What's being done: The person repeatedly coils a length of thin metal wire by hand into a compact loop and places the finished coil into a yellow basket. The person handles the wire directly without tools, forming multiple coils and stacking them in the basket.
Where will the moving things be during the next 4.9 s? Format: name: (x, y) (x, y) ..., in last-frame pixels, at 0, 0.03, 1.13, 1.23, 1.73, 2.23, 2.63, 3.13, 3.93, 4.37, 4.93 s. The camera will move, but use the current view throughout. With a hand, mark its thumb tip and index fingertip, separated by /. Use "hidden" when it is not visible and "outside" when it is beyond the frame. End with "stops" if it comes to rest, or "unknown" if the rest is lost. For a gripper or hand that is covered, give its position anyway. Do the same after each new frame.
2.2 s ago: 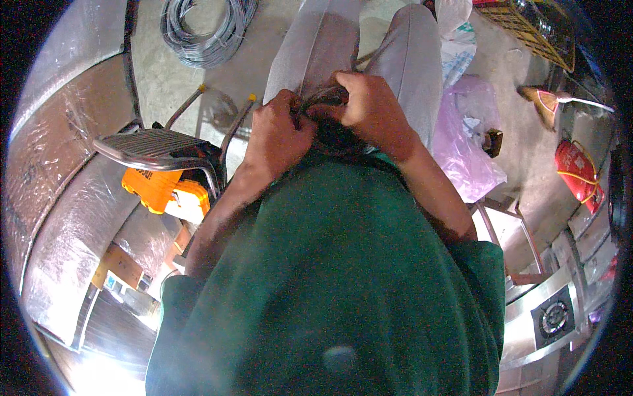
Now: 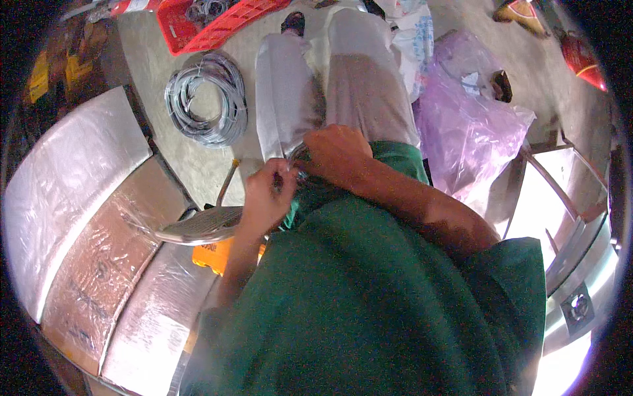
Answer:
small coil of silver wire: (305, 166) (303, 164) (307, 150) (307, 146) (319, 147) (324, 150) (329, 154) (346, 152) (350, 147) (335, 155) (333, 182)
left hand: (288, 166)/(283, 165) (287, 167)/(282, 167) (298, 158)/(285, 138) (298, 155)/(284, 137) (301, 147)/(293, 135) (308, 145)/(304, 137) (314, 152)/(307, 142) (325, 150)/(319, 138) (340, 150)/(331, 134) (314, 153)/(313, 137) (314, 188)/(308, 176)
right hand: (295, 164)/(316, 149) (295, 165)/(317, 150) (298, 146)/(320, 126) (296, 141)/(317, 124) (309, 127)/(315, 119) (320, 132)/(315, 122) (326, 136)/(318, 123) (332, 130)/(332, 121) (352, 121)/(335, 126) (347, 116)/(325, 122) (347, 163)/(325, 167)

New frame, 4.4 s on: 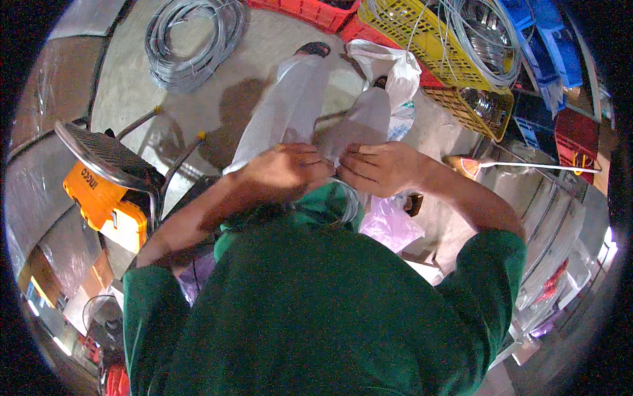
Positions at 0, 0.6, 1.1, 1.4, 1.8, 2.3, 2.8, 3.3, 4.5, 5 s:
small coil of silver wire: (330, 196) (327, 217) (330, 219) (315, 166) outside hidden hidden hidden hidden hidden
length of silver wire: hidden hidden hidden hidden hidden hidden outside hidden (408, 84) (359, 70)
left hand: (311, 183)/(323, 171) (303, 212)/(312, 201) (312, 217)/(319, 204) (313, 147)/(313, 130) (243, 69)/(242, 69) (269, 70)/(265, 62) (268, 73)/(267, 68) (415, 0)/outside (302, 13)/outside (369, 36)/outside
right hand: (359, 178)/(345, 170) (341, 209)/(329, 203) (338, 213)/(327, 206) (329, 158)/(323, 138) (326, 7)/(324, 11) outside (493, 3)/outside unknown

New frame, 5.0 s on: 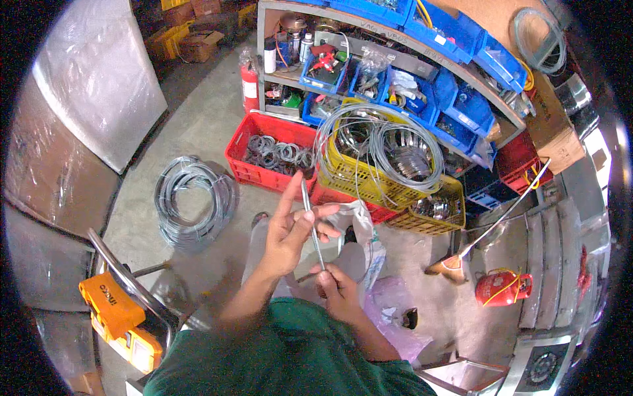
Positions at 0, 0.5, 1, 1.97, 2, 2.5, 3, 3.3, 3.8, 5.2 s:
length of silver wire: (313, 228) (335, 254) (350, 258) (343, 252) (342, 251) (330, 221) (315, 225) (292, 230) (281, 236) (301, 240)
left hand: (309, 212)/(296, 176) (316, 245)/(330, 227) (336, 274)/(325, 298) (336, 250)/(321, 265) (334, 250)/(318, 267) (324, 225)/(316, 246) (320, 260)/(312, 251) (303, 264)/(295, 257) (291, 271)/(274, 264) (267, 215)/(272, 244)
right hand: (322, 273)/(312, 269) (350, 266)/(350, 259) (358, 246)/(354, 233) (343, 262)/(353, 247) (345, 259)/(355, 243) (300, 264)/(295, 264) (305, 277)/(305, 276) (308, 272)/(307, 267) (310, 289)/(307, 281) (360, 210)/(353, 217)

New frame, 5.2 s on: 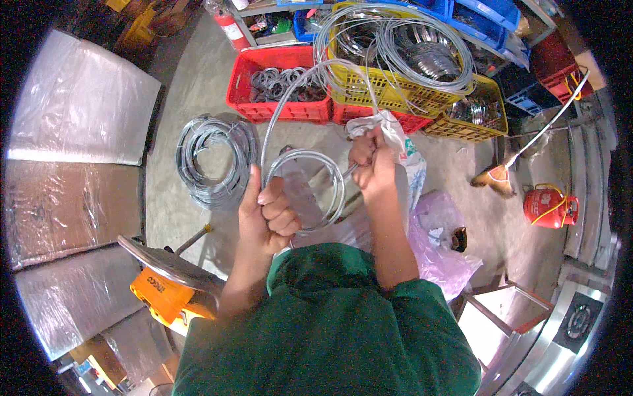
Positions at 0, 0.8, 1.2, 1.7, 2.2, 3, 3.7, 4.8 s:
length of silver wire: (305, 183) (313, 137) (308, 141) (231, 147) (244, 115) (303, 151) (224, 117) (330, 163)
left hand: (250, 168)/(261, 202) (311, 176)/(319, 193) (313, 177)/(317, 192) (202, 148)/(215, 154) (205, 124)/(224, 141) (255, 148)/(273, 175) (188, 117)/(198, 132) (270, 149)/(279, 174)
right hand: (378, 127)/(370, 138) (306, 190)/(300, 192) (329, 196)/(322, 204) (377, 285)/(367, 275) (339, 242)/(336, 240) (332, 176)/(311, 163) (386, 261)/(385, 254) (361, 150)/(348, 143)

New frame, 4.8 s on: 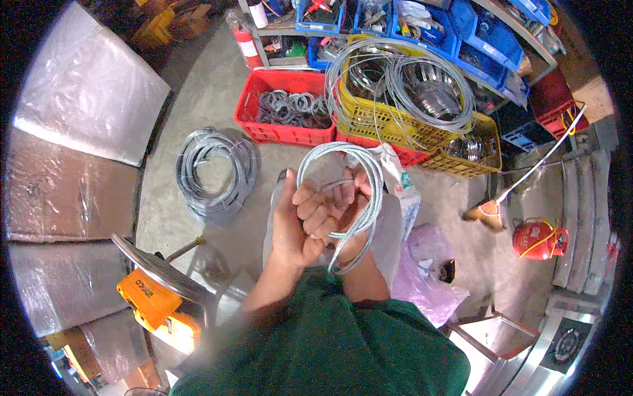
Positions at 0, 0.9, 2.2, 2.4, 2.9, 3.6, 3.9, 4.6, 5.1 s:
length of silver wire: (339, 192) (319, 215) (274, 170) (242, 144) (255, 106) (146, 76) (296, 160) (322, 208) (311, 205)
left hand: (287, 173)/(295, 198) (302, 199)/(311, 209) (232, 160)/(262, 163) (197, 140)/(221, 151) (183, 111)/(213, 138) (107, 104)/(120, 126) (233, 148)/(243, 182) (305, 184)/(313, 192) (299, 193)/(301, 198)
right hand: (367, 183)/(356, 175) (346, 218)/(347, 204) (337, 222)/(321, 214) (344, 203)/(324, 213) (280, 237)/(275, 208) (316, 227)/(314, 221) (319, 170)/(309, 162) (322, 184)/(327, 151) (342, 183)/(342, 163)

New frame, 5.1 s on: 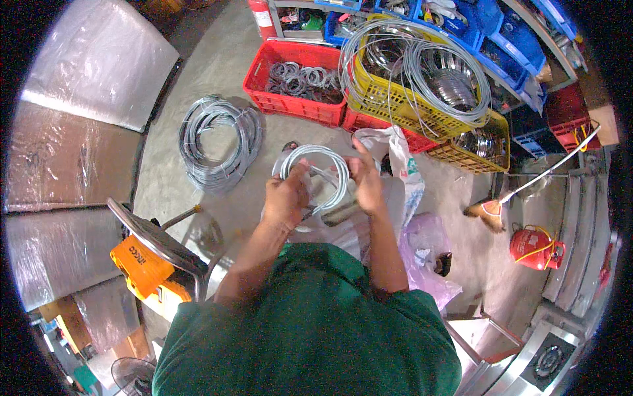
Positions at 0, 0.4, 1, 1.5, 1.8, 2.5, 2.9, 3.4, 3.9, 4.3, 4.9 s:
length of silver wire: (315, 178) (320, 176) (318, 196) (318, 193) (356, 206) (371, 203) (370, 153) (327, 157) (352, 225) (348, 232) (318, 187)
left hand: (304, 164)/(305, 169) (310, 164)/(312, 172) (298, 174)/(300, 175) (318, 211)/(312, 186) (348, 189)/(348, 189) (369, 208)/(366, 192) (367, 149)/(367, 136) (298, 155)/(296, 151) (338, 211)/(341, 223) (333, 206)/(327, 225) (305, 163)/(301, 185)
right hand: (350, 158)/(351, 138) (325, 185)/(335, 161) (361, 159)/(356, 155) (410, 142)/(405, 140) (428, 169)/(423, 168) (432, 159)/(418, 156) (430, 150)/(417, 143) (498, 141)/(474, 128) (485, 97)/(451, 87) (439, 106)/(419, 106) (520, 211)/(516, 203)

